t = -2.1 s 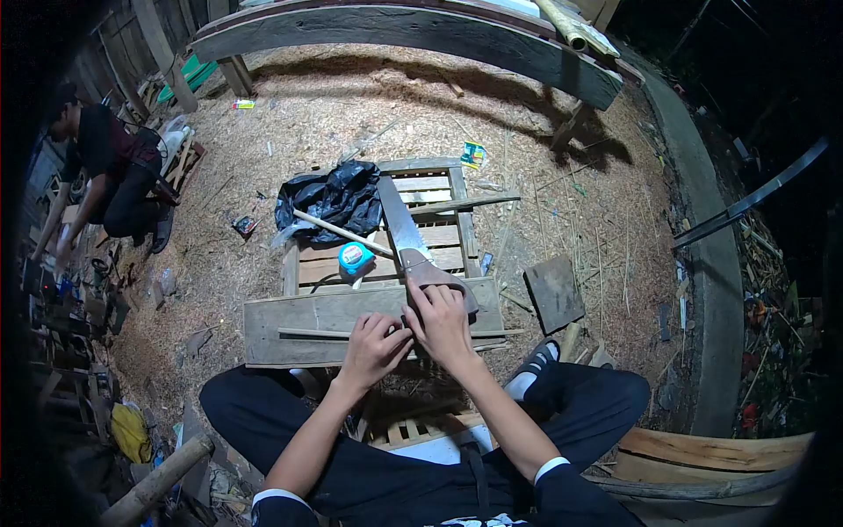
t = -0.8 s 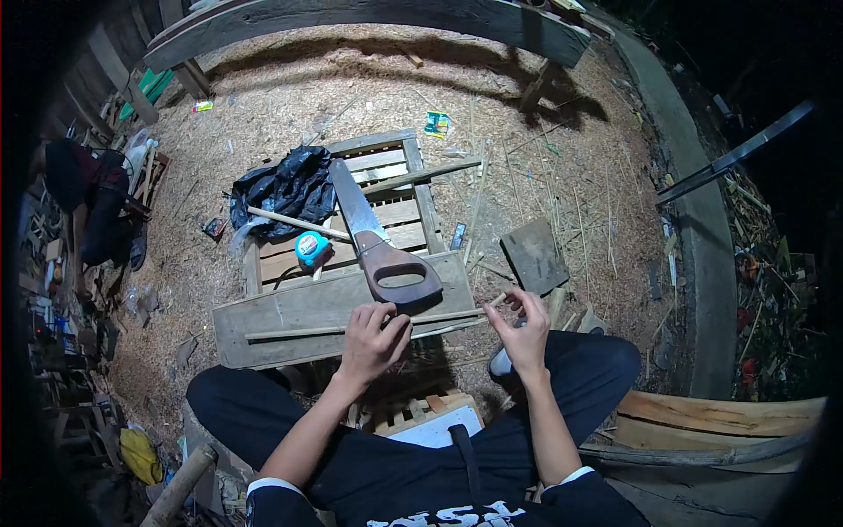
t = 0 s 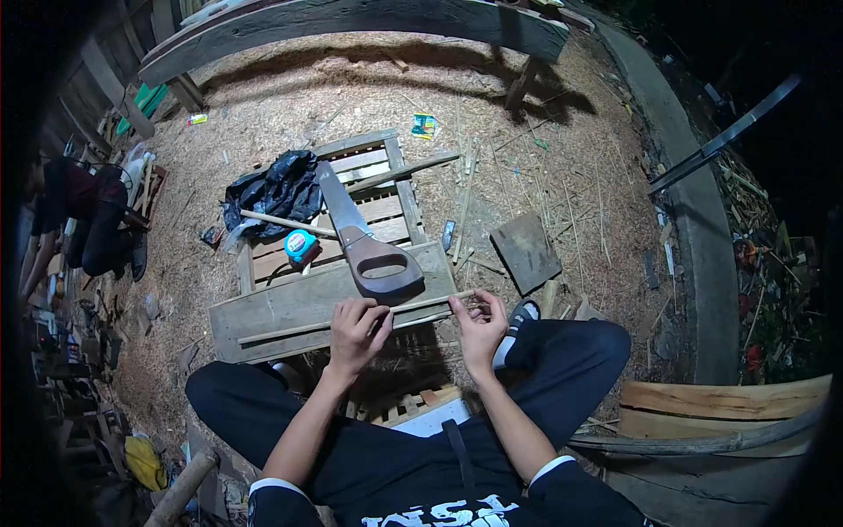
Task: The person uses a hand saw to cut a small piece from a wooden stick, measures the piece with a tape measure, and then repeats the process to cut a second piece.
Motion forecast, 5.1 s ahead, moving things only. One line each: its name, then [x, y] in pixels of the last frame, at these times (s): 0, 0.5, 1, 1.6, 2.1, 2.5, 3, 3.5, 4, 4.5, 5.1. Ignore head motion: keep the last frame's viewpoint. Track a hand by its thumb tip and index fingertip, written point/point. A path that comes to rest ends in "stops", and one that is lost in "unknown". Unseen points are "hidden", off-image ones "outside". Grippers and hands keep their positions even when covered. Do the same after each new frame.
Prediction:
left hand: [387, 314]/[383, 306] [388, 314]/[384, 306] [422, 315]/[424, 299] [435, 312]/[442, 293] [446, 308]/[446, 295] [450, 301]/[447, 293] stops

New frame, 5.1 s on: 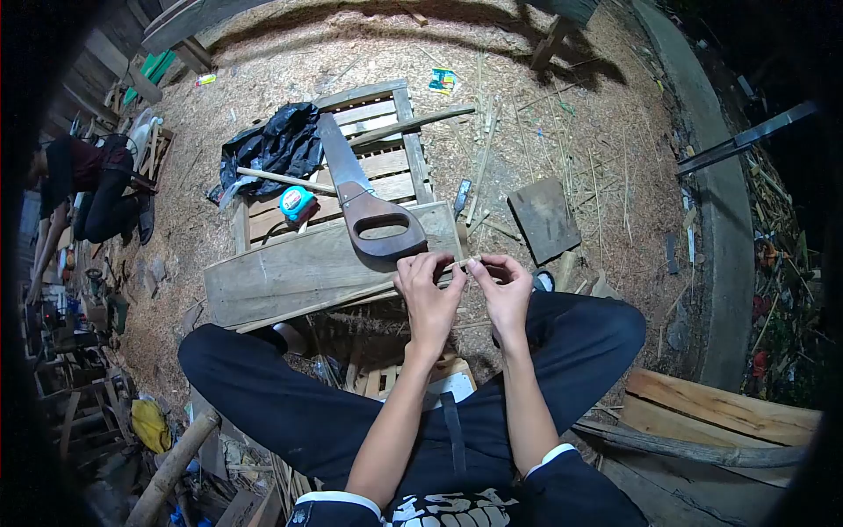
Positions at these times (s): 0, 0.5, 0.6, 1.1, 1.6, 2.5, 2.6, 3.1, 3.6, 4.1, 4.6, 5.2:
long thin wooden stick: [356, 296] [356, 293] [354, 295] [355, 296] [342, 318] stops
small wooden stick piece: hidden hidden [475, 256] [473, 253] [429, 205] [413, 169] [414, 170] [418, 174] [423, 175] [419, 179] [264, 163] [276, 155]
left hand: [458, 266]/[449, 256] [456, 268]/[449, 255] [456, 269]/[450, 256] [419, 300]/[420, 280] [360, 255]/[355, 231] [356, 248]/[352, 219] [355, 249]/[353, 220] [356, 247]/[353, 218] [341, 238]/[342, 218] [336, 234]/[339, 216] [251, 197]/[243, 177] [256, 201]/[253, 183]
right hand: [471, 258]/[478, 256] [474, 256]/[480, 254] [480, 255]/[485, 254] [478, 252]/[483, 250] [443, 206]/[447, 199] [416, 172]/[423, 171] [420, 176]/[428, 175] [421, 178]/[429, 175] [421, 178]/[430, 166] [421, 182]/[422, 171] [273, 175]/[264, 156] [279, 159]/[277, 149]

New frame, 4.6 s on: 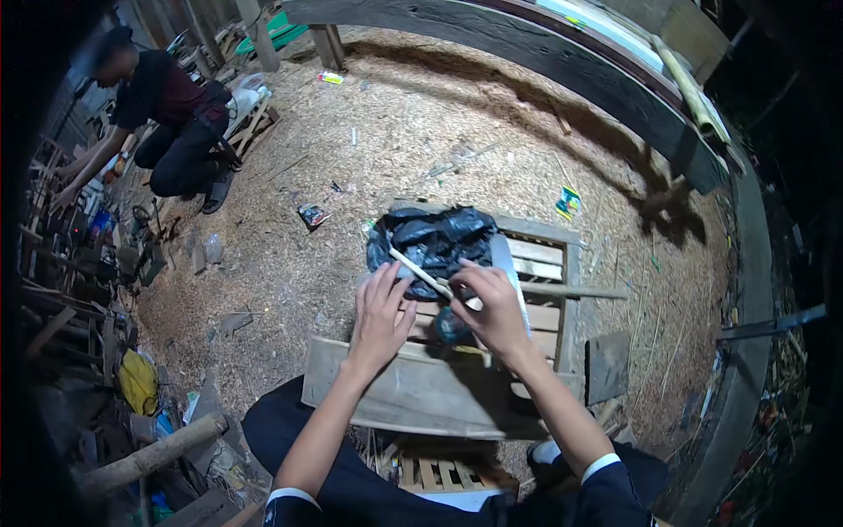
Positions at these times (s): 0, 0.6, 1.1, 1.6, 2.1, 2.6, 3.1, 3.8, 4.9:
hand saw with brown handle: [514, 292] [514, 292] [514, 292] [514, 292] [514, 332] [548, 357] [578, 385] [591, 405] [594, 407]
long thin wooden stick: [428, 428] [428, 428] [428, 428] [428, 428] [428, 428] [449, 414] [454, 396] [457, 393] [468, 391]
small wooden stick piece: [448, 282] [448, 265] [448, 264] [448, 265] [448, 265] hidden hidden hidden hidden
left hand: [410, 301]/[407, 273] [409, 302]/[411, 281] [412, 308]/[422, 278] [423, 318]/[427, 289] [470, 379]/[480, 364] [504, 435]/[511, 425] [505, 427]/[519, 418] [541, 413]/[548, 406] [568, 411]/[568, 403]
right hand: [454, 300]/[455, 280] [451, 272]/[453, 260] [453, 273]/[454, 259] [482, 296]/[485, 274] [502, 398]/[524, 369] [562, 405]/[575, 378] [599, 438]/[605, 413] [594, 455]/[595, 440] [590, 455]/[598, 445]

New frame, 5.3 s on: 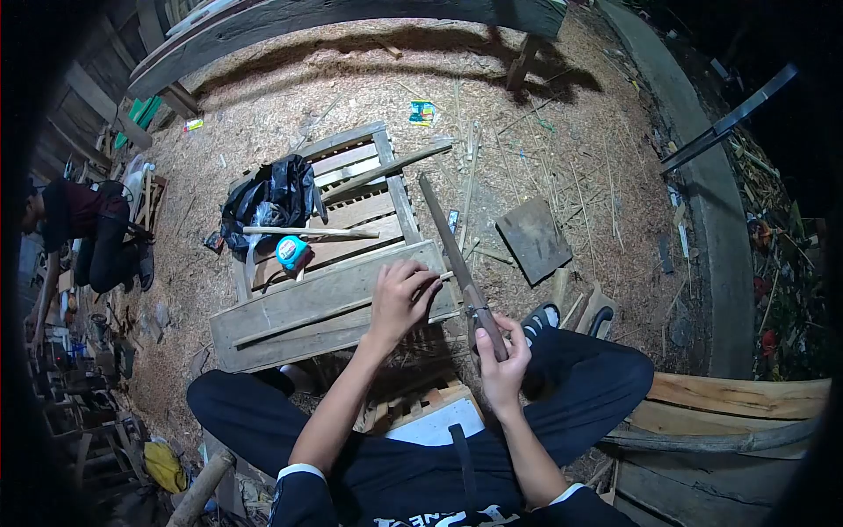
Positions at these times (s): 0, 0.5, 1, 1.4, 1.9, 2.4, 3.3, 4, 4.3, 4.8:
hand saw with brown handle: [462, 269] [486, 268] [477, 275] [474, 276] [469, 278] [474, 279] [450, 297] stops
right hand: [481, 327]/[488, 314] [494, 326]/[503, 316] [490, 332]/[502, 320] [488, 333]/[500, 321] [483, 336]/[490, 322] [487, 336]/[498, 325] [456, 348]/[474, 329] stops

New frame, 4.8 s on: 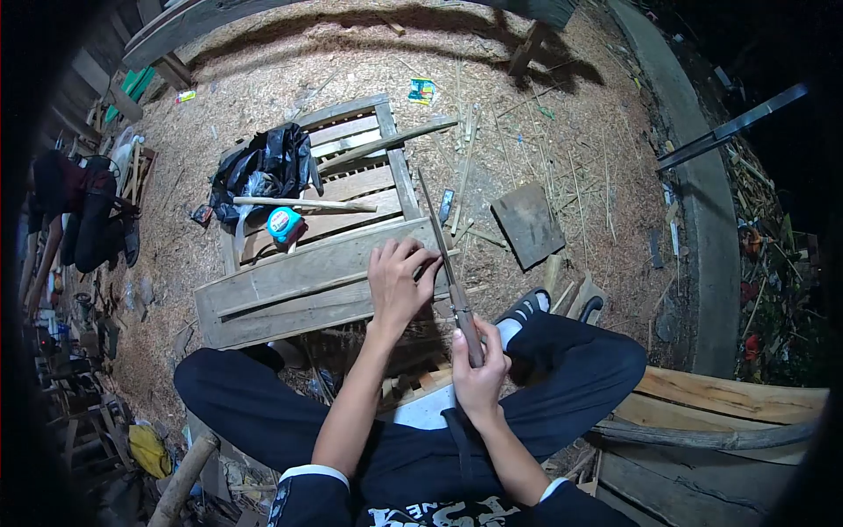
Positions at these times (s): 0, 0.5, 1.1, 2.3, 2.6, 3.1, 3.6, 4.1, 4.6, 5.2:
hand saw with brown handle: [449, 273] [455, 288] [381, 194] [345, 190] stops
blue and pink tape measure: [285, 225] [285, 225] [285, 225] [374, 283] [478, 274] [490, 270] [425, 246] [313, 276] [301, 288] [309, 304]
long thin wooden stick: [340, 281] [338, 287] [294, 305] [294, 305] [336, 293] [340, 300] [368, 295] [332, 334] [289, 293] [284, 303]
left hand: [437, 258]/[434, 252] [437, 257]/[430, 253] [328, 259]/[320, 241] [371, 307]/[358, 263] [421, 293]/[419, 257] [424, 281]/[426, 263] [391, 291]/[386, 234] [304, 298]/[298, 267] [278, 290]/[282, 266] [252, 272]/[277, 275]
right hand: [456, 331]/[471, 316] [461, 345]/[476, 331] [384, 255]/[392, 223] [372, 317]/[372, 251] [446, 293]/[474, 246] [465, 271]/[506, 247] [393, 260]/[422, 214] [295, 295]/[284, 256] [286, 303]/[264, 276] [295, 324]/[267, 294]

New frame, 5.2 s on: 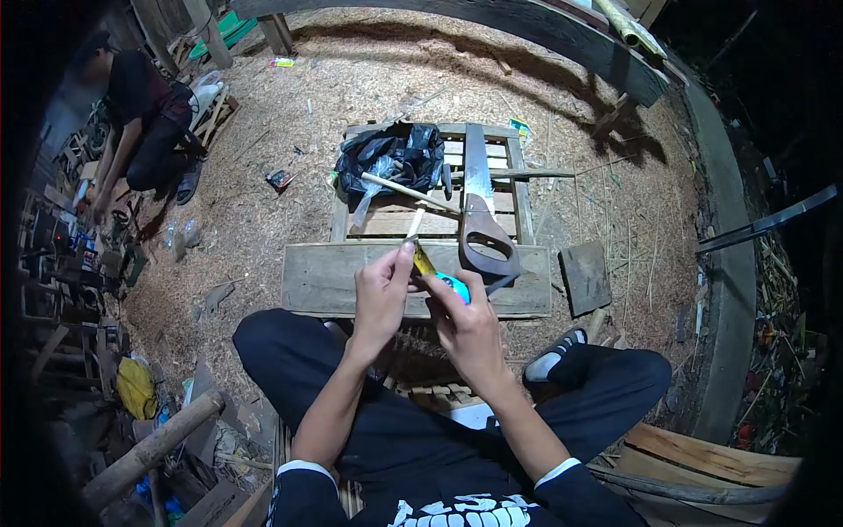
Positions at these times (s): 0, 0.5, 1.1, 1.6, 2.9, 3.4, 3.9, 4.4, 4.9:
blue and pink tape measure: [450, 290] [466, 296] [472, 299] [473, 298] [528, 297] [526, 281] [448, 247] [420, 212] hidden
long thin wooden stick: [421, 283] [437, 289] [447, 290] [446, 287] [448, 343] [398, 310] [321, 291] [310, 277] [307, 265]
left hand: [411, 244]/[423, 255] [417, 247]/[434, 259] [430, 260]/[443, 255] [439, 273]/[444, 260] [470, 252]/[478, 242] [473, 268]/[475, 252] [381, 253]/[381, 237] [374, 238]/[376, 223] [376, 236]/[382, 231]
right hand: [434, 304]/[427, 268] [448, 310]/[445, 278] [456, 304]/[459, 280] [459, 301]/[460, 279] [510, 293]/[517, 274] [517, 280]/[533, 248] [439, 252]/[440, 224] [421, 214]/[413, 193] [401, 183]/[398, 161]

